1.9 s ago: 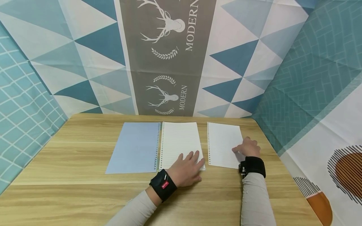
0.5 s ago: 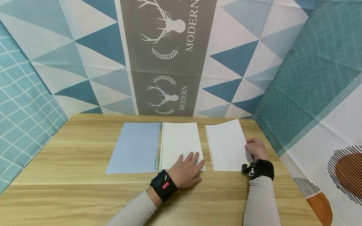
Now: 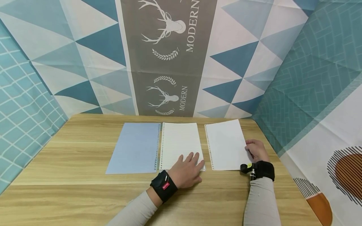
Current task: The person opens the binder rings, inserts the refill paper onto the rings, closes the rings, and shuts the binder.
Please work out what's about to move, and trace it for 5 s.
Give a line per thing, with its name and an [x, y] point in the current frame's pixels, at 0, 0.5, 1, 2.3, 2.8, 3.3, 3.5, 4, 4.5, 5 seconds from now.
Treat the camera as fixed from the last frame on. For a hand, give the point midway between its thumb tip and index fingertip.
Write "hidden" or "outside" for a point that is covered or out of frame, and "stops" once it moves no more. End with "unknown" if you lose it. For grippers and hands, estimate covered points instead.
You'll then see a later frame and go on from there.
white hole-punched refill paper: [226, 146] [226, 145] [227, 143] [230, 135] [231, 130] [232, 128] [231, 128] [229, 127] [224, 126] [221, 126]
right hand: [245, 146] [244, 146] [245, 145] [249, 135] [252, 130] [253, 127] [253, 127] [251, 126] [247, 124] [243, 122]

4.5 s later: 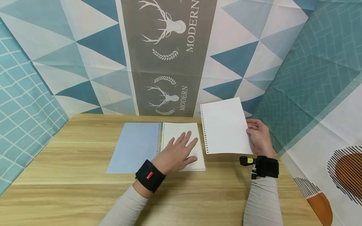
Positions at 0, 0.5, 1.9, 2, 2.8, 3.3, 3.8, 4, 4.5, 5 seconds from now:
white hole-punched refill paper: [225, 126] [221, 126] [207, 124] [206, 124] [197, 126] [190, 129] [183, 133] [180, 134] [178, 137] [179, 138]
left hand: [194, 149] [187, 142] [171, 131] [170, 130] [165, 128] [164, 127] unknown
right hand: [247, 124] [243, 122] [226, 123] [224, 123] [214, 124] [204, 126] [196, 129] [193, 130] [189, 132] [190, 133]

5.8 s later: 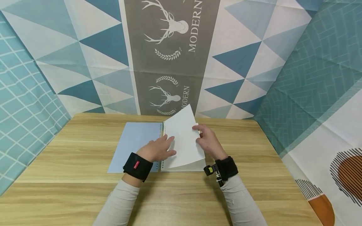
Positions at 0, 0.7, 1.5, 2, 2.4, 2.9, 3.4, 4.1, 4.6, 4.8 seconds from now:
right hand: [193, 134] [193, 135] [195, 138] [194, 140] [193, 145] [194, 150] stops

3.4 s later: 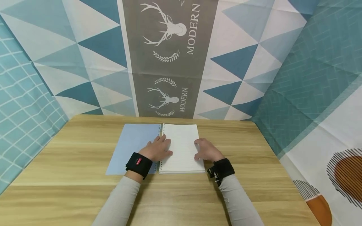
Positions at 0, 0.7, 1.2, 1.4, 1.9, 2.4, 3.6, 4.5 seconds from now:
left hand: [168, 147] [168, 138] [167, 134] [167, 133] [166, 132] [165, 136] [160, 150] [159, 160]

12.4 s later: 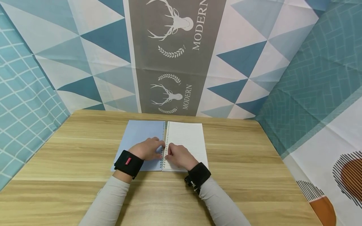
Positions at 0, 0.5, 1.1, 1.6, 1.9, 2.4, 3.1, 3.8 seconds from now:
white hole-punched refill paper: [186, 146] [186, 146] [186, 146] [194, 147] [199, 148] [204, 153] [207, 151] [207, 151]
ring binder with light blue cover: [165, 145] [165, 145] [165, 145] [174, 146] [179, 147] [184, 152] [186, 151] [186, 149]
left hand: [160, 155] [160, 155] [160, 155] [170, 156] [176, 157] [180, 161] [182, 146] [182, 140]
right hand: [164, 157] [164, 158] [165, 158] [175, 157] [179, 149] [184, 144] [185, 139] [186, 135]

